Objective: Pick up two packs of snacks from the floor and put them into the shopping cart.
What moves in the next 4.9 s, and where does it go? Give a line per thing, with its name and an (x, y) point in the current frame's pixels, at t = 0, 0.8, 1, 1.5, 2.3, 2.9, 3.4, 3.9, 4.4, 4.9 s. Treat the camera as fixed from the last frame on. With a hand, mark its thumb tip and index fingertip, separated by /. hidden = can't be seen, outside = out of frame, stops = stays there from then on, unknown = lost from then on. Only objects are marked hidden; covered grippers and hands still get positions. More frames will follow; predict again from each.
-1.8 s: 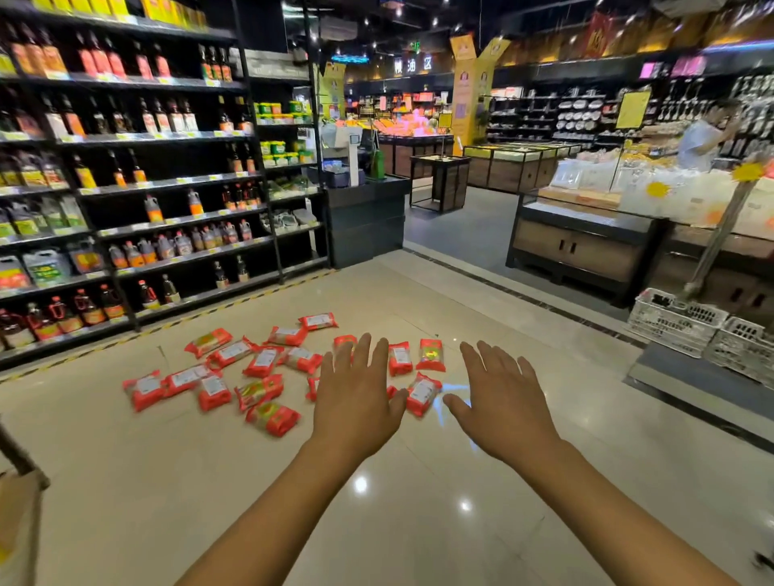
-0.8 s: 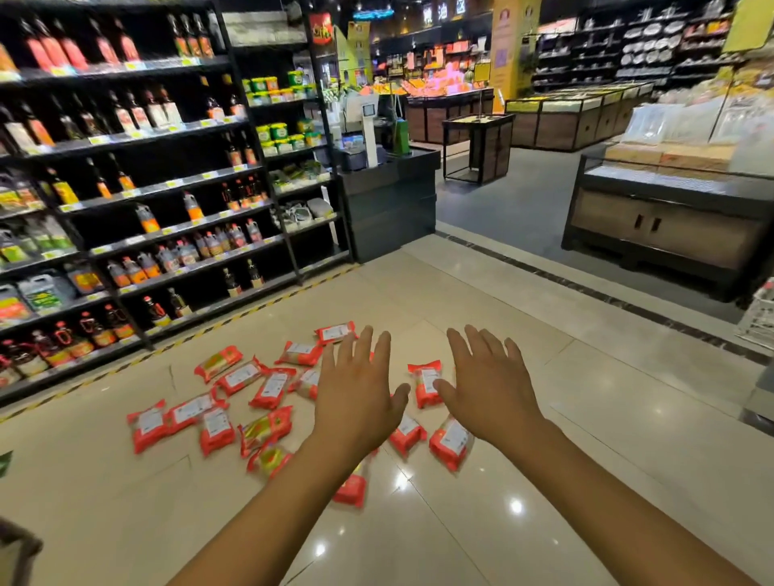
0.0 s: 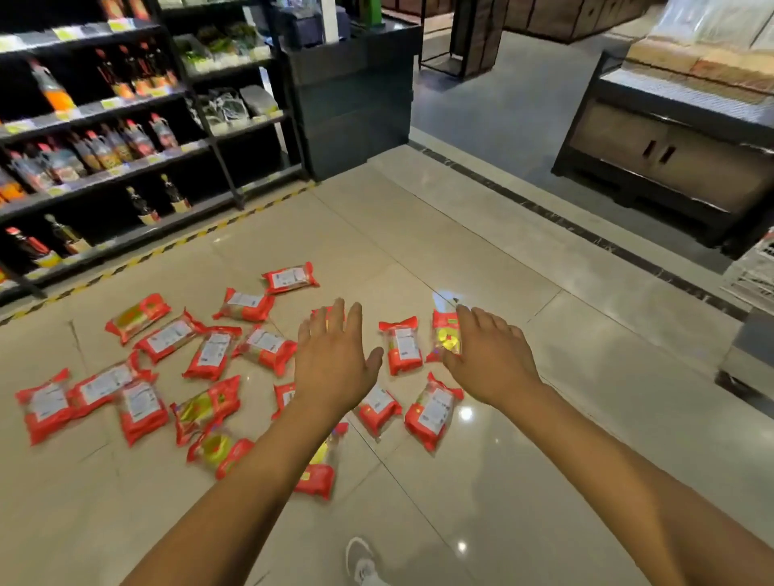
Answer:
red snack pack with white label: (376, 406) (376, 406) (366, 396) (360, 407) (358, 296) (171, 120) outside outside hidden hidden
red snack pack with white label: (433, 411) (433, 411) (432, 409) (437, 418) (429, 296) (313, 106) (117, 101) outside hidden hidden
left hand: (379, 342)/(354, 299) (388, 364)/(373, 350) (383, 383)/(364, 374) (377, 398)/(360, 405) (370, 295)/(342, 284) (182, 119)/(96, 89) outside unknown
right hand: (439, 346)/(460, 304) (430, 368)/(442, 362) (430, 394)/(444, 389) (425, 411)/(441, 411) (417, 290)/(444, 272) (281, 96)/(331, 48) (98, 80)/(131, 21) outside unknown

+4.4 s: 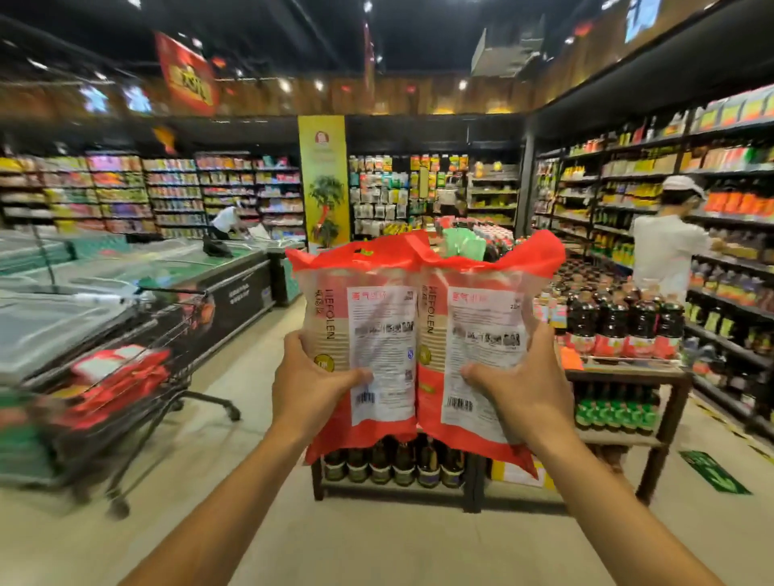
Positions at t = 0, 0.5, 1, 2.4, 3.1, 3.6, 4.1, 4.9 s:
red snack pack with white label: (360, 346) (138, 351) (118, 313) (101, 253) (126, 250) (110, 258) (82, 289) (75, 363)
red snack pack with white label: (479, 348) (263, 332) (213, 306) (157, 255) (165, 251) (152, 253) (130, 274) (138, 332)
left hand: (372, 375)/(325, 337) (168, 380)/(108, 353) (131, 338)/(73, 321) (109, 276)/(77, 268) (126, 269)/(100, 263) (109, 275)/(83, 272) (86, 303)/(62, 305) (80, 360)/(60, 364)
right hand: (458, 368)/(511, 326) (245, 351)/(282, 312) (201, 317)/(229, 287) (152, 262)/(169, 246) (162, 257)/(174, 247) (150, 259)/(160, 249) (129, 277)/(136, 269) (138, 329)/(140, 329)

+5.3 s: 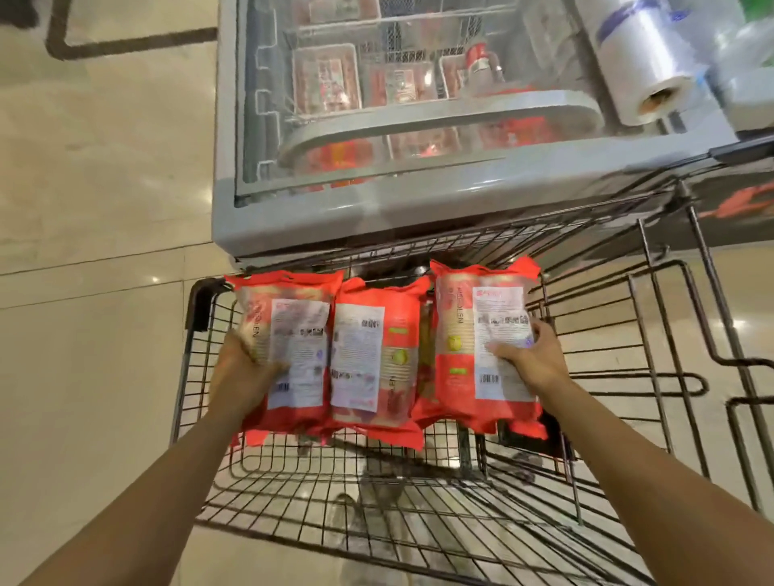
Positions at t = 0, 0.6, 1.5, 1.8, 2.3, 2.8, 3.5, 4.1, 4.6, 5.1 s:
red snack pack with white label: (285, 354) outside outside outside hidden hidden hidden hidden hidden hidden
red snack pack with white label: (484, 346) (495, 510) (495, 510) hidden hidden hidden hidden hidden hidden hidden
left hand: (286, 369)/(253, 345) (313, 337)/(272, 225) unknown
right hand: (486, 356)/(510, 336) (375, 324)/(432, 231) unknown

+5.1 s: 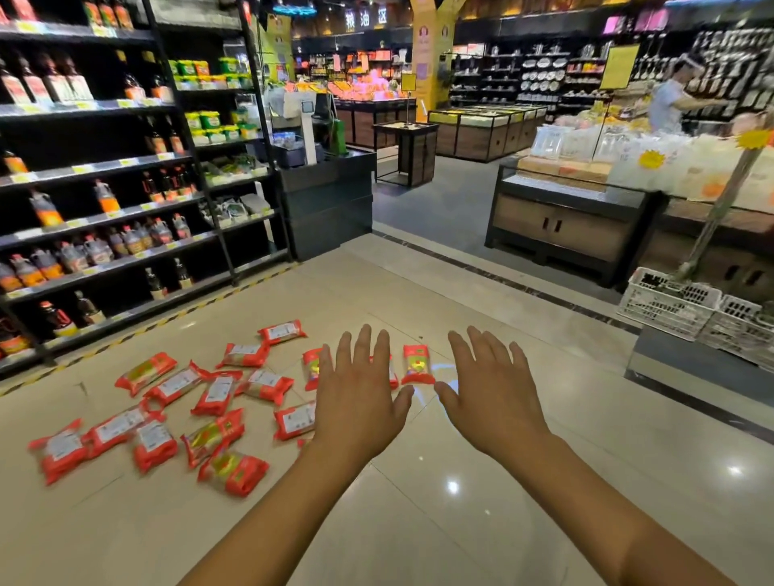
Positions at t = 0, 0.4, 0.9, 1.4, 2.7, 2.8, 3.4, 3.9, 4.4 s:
red snack pack with white label: (392, 376) (392, 376) (392, 376) (392, 376) (382, 364) (380, 371) (380, 386) (355, 293) (301, 190)
red snack pack with gold emblem: (417, 364) (417, 364) (417, 364) (417, 364) (416, 360) (418, 366) (419, 374) (395, 289) (348, 186)
left hand: (415, 374)/(384, 320) (435, 290)/(413, 255) (436, 257)/(416, 232) (411, 234)/(394, 218) (389, 351)/(375, 351) (389, 360)/(374, 361) (388, 372)/(381, 374) (369, 282)/(356, 287) (319, 187)/(300, 186)
right hand: (434, 375)/(451, 324) (445, 290)/(455, 262) (444, 253)/(449, 234) (419, 231)/(423, 216) (414, 344)/(421, 340) (412, 351)/(421, 348) (413, 361)/(423, 361) (397, 278)/(406, 270) (352, 177)/(364, 167)

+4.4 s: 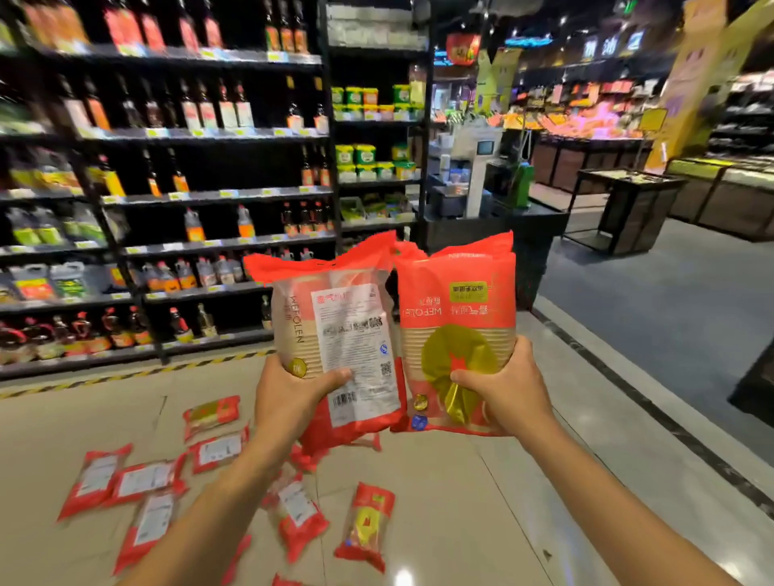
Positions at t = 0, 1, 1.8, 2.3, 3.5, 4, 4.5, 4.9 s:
red snack pack with gold emblem: (458, 337) outside hidden hidden hidden hidden hidden hidden
right hand: (446, 366)/(490, 339) outside unknown

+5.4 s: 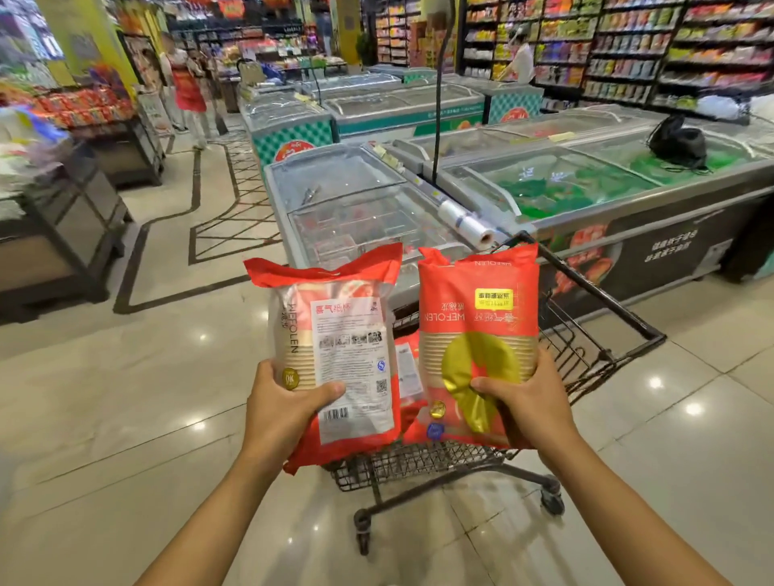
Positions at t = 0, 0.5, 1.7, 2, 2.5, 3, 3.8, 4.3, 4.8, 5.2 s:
red snack pack with white label: (337, 358) (343, 363) (367, 373) (370, 378) (370, 378) (370, 378) hidden hidden hidden hidden
red snack pack with gold emblem: (476, 347) (425, 314) (413, 331) (419, 323) (419, 323) (419, 323) hidden hidden hidden hidden
left hand: (342, 389)/(299, 365) (347, 358)/(321, 361) (360, 358)/(343, 336) (371, 342)/(354, 325) (357, 255)/(332, 223) (230, 268)/(178, 228) outside unknown
right hand: (466, 385)/(508, 350) (432, 352)/(453, 338) (424, 352)/(436, 342) (410, 329)/(419, 316) (368, 261)/(375, 229) (236, 278)/(234, 233) outside unknown

